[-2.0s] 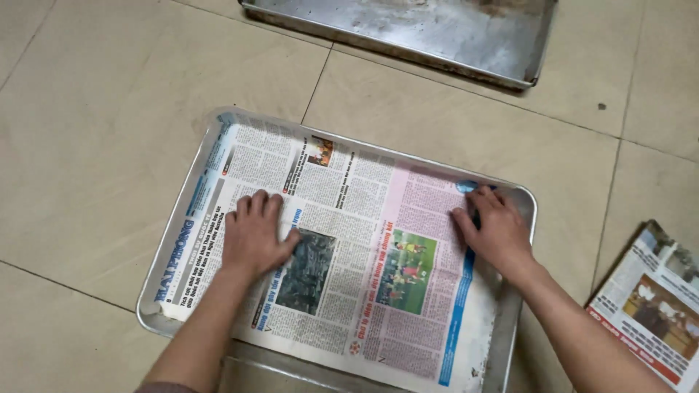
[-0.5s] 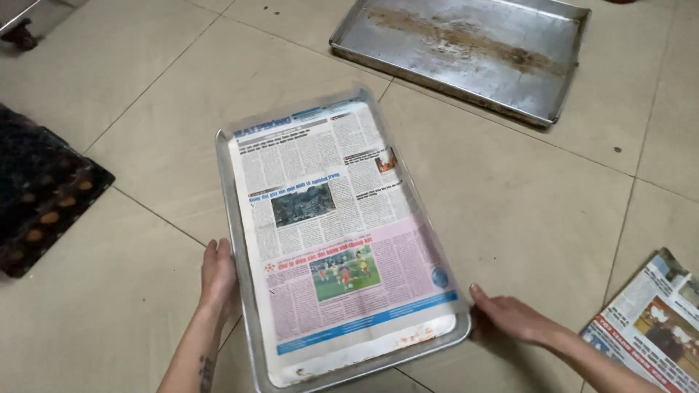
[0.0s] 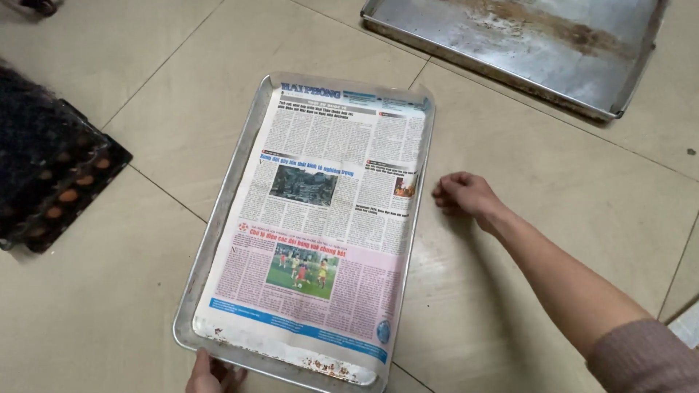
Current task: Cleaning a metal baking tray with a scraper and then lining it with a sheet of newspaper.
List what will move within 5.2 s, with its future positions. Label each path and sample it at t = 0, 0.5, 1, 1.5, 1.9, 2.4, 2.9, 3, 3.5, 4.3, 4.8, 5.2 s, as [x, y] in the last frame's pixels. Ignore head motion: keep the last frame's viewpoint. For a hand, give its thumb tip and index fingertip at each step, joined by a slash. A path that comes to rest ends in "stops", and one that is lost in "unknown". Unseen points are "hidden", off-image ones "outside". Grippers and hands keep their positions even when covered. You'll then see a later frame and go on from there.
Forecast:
metal baking tray lined with newspaper: [311, 231] [336, 234] [379, 251] [399, 240] [426, 242] [437, 243] [467, 294] [449, 287] stops
newspaper sheet with black-and-white inner pages: [688, 325] [688, 325] [688, 325] outside outside outside [682, 219] [629, 206] [468, 184] [452, 230] [466, 223] [471, 217]
left hand: [198, 347]/[222, 346] [196, 322]/[217, 329] [233, 225]/[234, 232] [303, 164]/[292, 165] [420, 209]/[414, 184] [291, 213]/[294, 186] [321, 234]/[318, 202] [354, 215]/[336, 173] [326, 158]/[335, 132] [312, 179]/[307, 176] [317, 180]/[296, 163] [469, 301]/[477, 261]
right hand: [444, 184]/[436, 190] [465, 208]/[463, 215] [509, 347]/[497, 355] outside outside unknown

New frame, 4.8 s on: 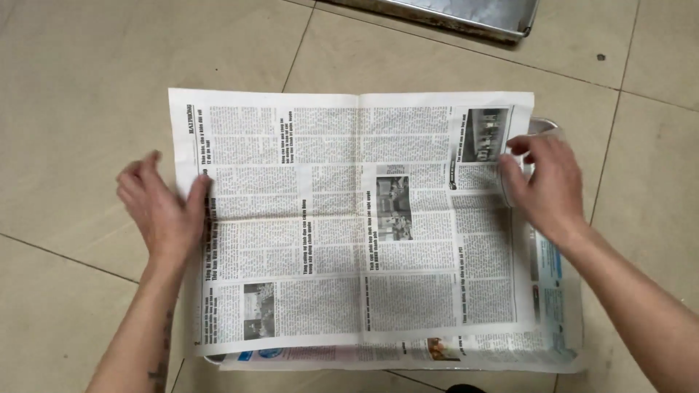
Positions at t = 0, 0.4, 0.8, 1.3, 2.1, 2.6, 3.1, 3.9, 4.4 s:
newspaper sheet with black-and-white inner pages: [360, 221] [348, 226] [352, 228] [347, 221] [351, 216] [363, 215] [352, 225] [345, 223] [342, 227]
left hand: [201, 177]/[165, 165] [396, 266]/[397, 223] [397, 275]/[405, 236] [397, 274]/[404, 234] [395, 276]/[405, 236] [407, 279]/[411, 237] [405, 191]/[398, 154] [172, 179]/[169, 177] [392, 186]/[395, 167]
right hand: [508, 157]/[514, 146] [554, 176]/[571, 166] [542, 197]/[554, 195] [524, 188]/[546, 156] [461, 179]/[466, 160] [459, 165]/[469, 141] [457, 162]/[467, 139] [446, 159]/[457, 136] [445, 155]/[455, 132]

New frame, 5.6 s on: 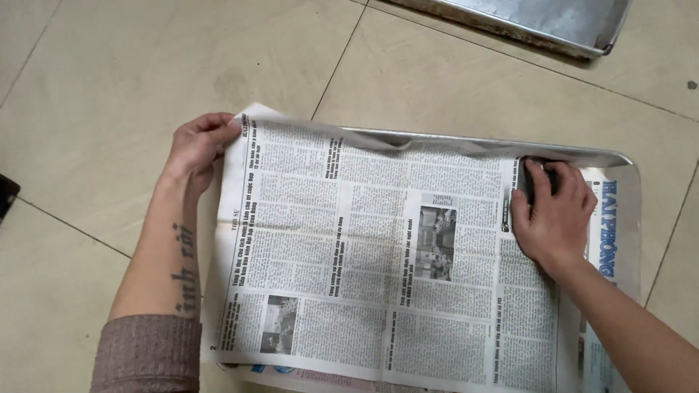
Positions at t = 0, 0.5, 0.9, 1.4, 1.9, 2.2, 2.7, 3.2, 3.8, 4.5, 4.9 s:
left hand: [234, 130]/[234, 122] [225, 128]/[229, 116] [491, 224]/[497, 192] [323, 169]/[316, 146] [325, 163]/[311, 141] [339, 166]/[328, 142] [315, 158]/[308, 137] [310, 164]/[299, 140] [340, 224]/[329, 188] stops
right hand: [515, 194]/[534, 163] [517, 193]/[535, 162] [510, 196]/[526, 165] [516, 197]/[535, 166] [519, 194]/[536, 163] [519, 194]/[539, 165] [518, 192]/[536, 163] [518, 193]/[537, 163] [518, 193]/[539, 162] [511, 218]/[525, 193] [418, 318]/[411, 281]

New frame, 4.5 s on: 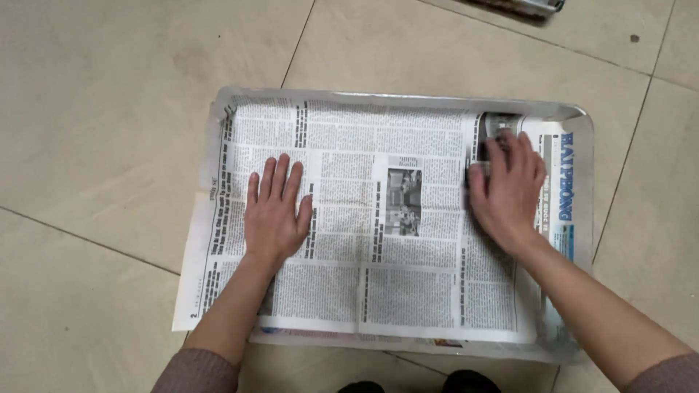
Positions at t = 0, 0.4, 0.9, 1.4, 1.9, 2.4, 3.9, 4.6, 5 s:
newspaper sheet with black-and-white inner pages: [365, 213] [365, 213] [363, 222] [356, 216] [356, 213] [359, 221] [334, 193] [324, 192] [323, 192]
left hand: [309, 196]/[300, 162] [310, 193]/[300, 159] [336, 272]/[332, 229] [361, 213]/[359, 174] [358, 211]/[361, 175] [431, 168]/[432, 138] [296, 199]/[281, 166] [249, 295]/[230, 277] [220, 309]/[215, 296]
right hand: [471, 167]/[482, 143] [396, 272]/[385, 237] [395, 282]/[384, 247] [393, 271]/[392, 229] [461, 162]/[472, 145] [458, 157]/[468, 125] [243, 133]/[227, 114] [227, 141]/[217, 113] [226, 138]/[218, 110]

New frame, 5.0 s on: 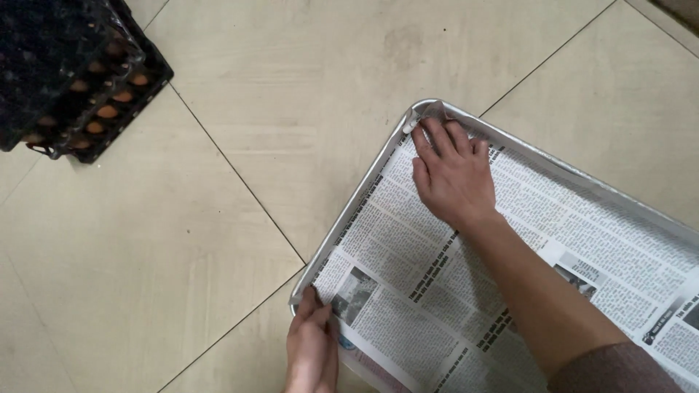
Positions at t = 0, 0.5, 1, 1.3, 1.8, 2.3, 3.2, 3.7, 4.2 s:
left hand: [321, 316]/[314, 294] [418, 163]/[392, 111] [404, 135]/[392, 131] [404, 133]/[390, 133] [398, 135]/[388, 141] [426, 116]/[428, 112] [415, 111]/[414, 117] [421, 115]/[418, 116] [422, 110]/[418, 116]
right hand: [416, 159]/[420, 126] [417, 165]/[414, 138] [414, 171]/[409, 140] [411, 173]/[407, 141] [411, 173]/[404, 138] [411, 170]/[409, 151] [410, 173]/[410, 142] [409, 173]/[409, 155] [412, 172]/[411, 149]

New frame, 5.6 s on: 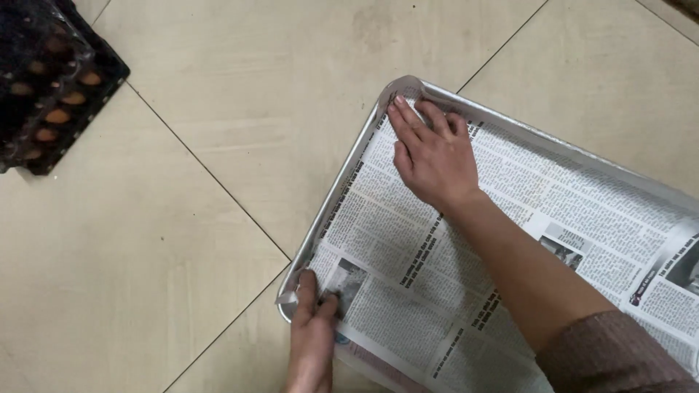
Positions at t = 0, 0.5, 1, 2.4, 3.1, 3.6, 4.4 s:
left hand: [332, 301]/[313, 275] [424, 282]/[427, 247] [435, 265]/[441, 219] [450, 282]/[445, 227] [447, 284]/[443, 230] [450, 284]/[444, 229] [493, 364]/[480, 322]
right hand: [399, 140]/[396, 105] [402, 143]/[402, 104] [429, 173]/[423, 142] [583, 338]/[598, 294] outside/[573, 367] outside/[587, 387] outside

